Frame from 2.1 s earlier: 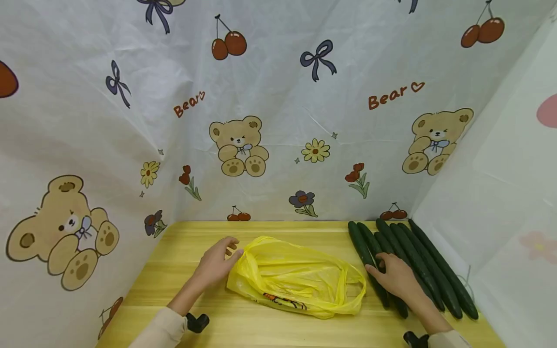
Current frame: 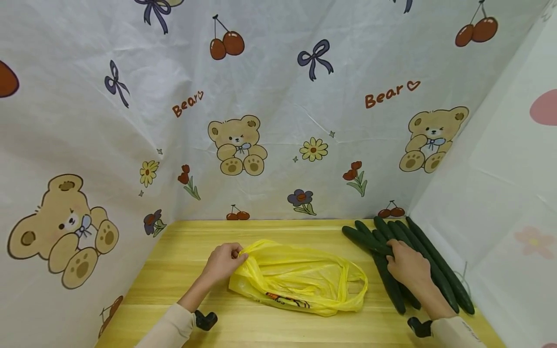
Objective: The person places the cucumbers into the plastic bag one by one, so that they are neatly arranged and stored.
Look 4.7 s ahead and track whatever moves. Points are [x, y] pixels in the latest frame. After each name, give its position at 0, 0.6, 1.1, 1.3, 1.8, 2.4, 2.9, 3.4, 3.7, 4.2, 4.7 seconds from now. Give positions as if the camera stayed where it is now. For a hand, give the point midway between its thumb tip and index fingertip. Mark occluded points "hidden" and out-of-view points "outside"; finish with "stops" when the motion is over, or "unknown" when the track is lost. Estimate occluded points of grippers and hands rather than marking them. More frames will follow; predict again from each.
dark green cucumber: [378, 246] [375, 246] [368, 247] [363, 248] [350, 253] [326, 259] [301, 260] [290, 262] stops
right hand: [393, 252] [394, 252] [389, 254] [385, 255] [374, 259] [348, 264] [323, 260] [310, 262] stops

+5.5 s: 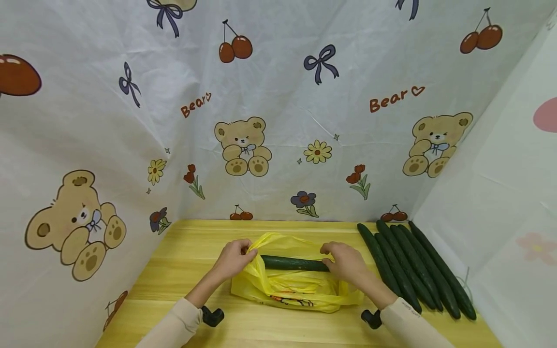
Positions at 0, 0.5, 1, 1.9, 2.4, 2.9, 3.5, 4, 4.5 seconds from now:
dark green cucumber: [382, 264] [382, 264] [382, 264] [385, 265] [388, 251] [385, 248] [385, 247] [378, 246] [368, 247]
right hand: [326, 260] [367, 262] [389, 274] [392, 275] [409, 262] [417, 260] [415, 259] [411, 257] [402, 257]

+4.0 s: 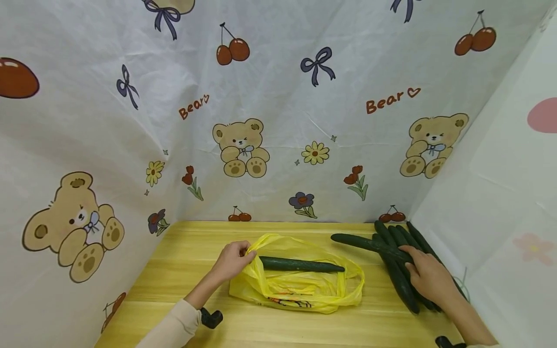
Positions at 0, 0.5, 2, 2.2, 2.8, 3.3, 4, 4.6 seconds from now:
dark green cucumber: [374, 246] [364, 247] [300, 263] [295, 263] [284, 267] [283, 268] [290, 276] [292, 276]
left hand: [255, 257] [255, 257] [256, 256] [255, 255] [258, 254] [256, 254] [256, 255] [261, 271]
right hand: [408, 257] [399, 258] [331, 262] [322, 262] [303, 264] [301, 267] [310, 260] [354, 261]

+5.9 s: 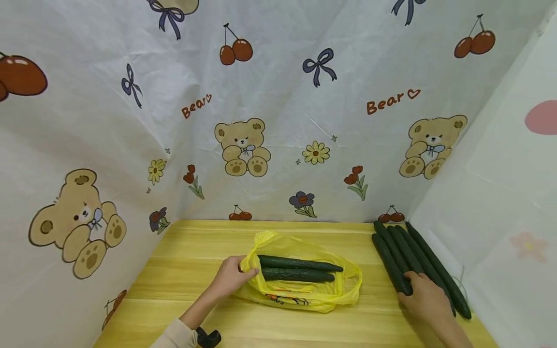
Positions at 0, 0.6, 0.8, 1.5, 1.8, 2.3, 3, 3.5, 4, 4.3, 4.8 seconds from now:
dark green cucumber: [393, 272] [400, 259] [402, 248] [403, 246] [404, 244] [397, 243] [364, 246] [342, 252] [310, 263] [296, 264] [281, 266]
right hand: [405, 286] [418, 266] [422, 254] [424, 250] [426, 248] [420, 245] [389, 243] [366, 248] [333, 256] [311, 257] [289, 260]

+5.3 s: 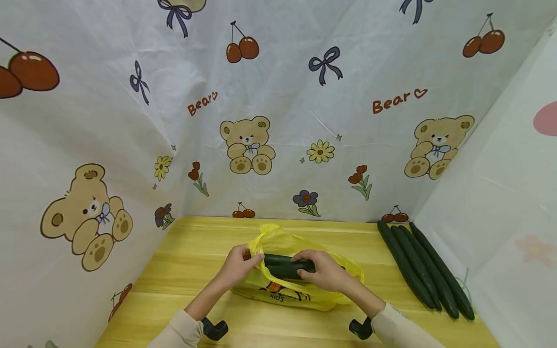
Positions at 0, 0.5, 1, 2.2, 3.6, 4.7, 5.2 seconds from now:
dark green cucumber: [285, 269] [286, 279] [291, 279] stops
dark green cucumber: [406, 266] [406, 266] [406, 266] [405, 266] [408, 238] [383, 247] [351, 264]
left hand: [267, 258] [266, 258] [268, 272] [264, 275] [263, 274] [263, 269] [263, 264]
right hand: [297, 268] [299, 271] [332, 266] [418, 281] [428, 244] [411, 250] [384, 262]

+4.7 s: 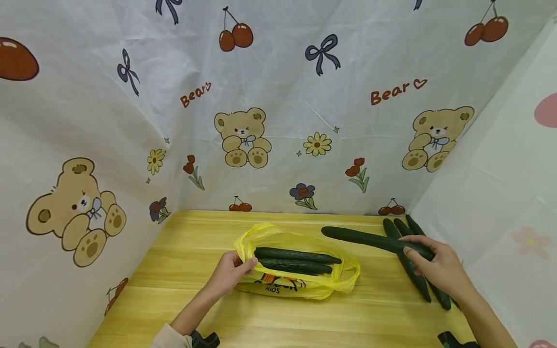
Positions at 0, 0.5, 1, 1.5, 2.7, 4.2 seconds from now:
dark green cucumber: [379, 242] [347, 258] [325, 263] [305, 265] [296, 274] [304, 285]
right hand: [407, 244] [380, 256] [349, 258] [324, 256] [318, 273] [411, 252]

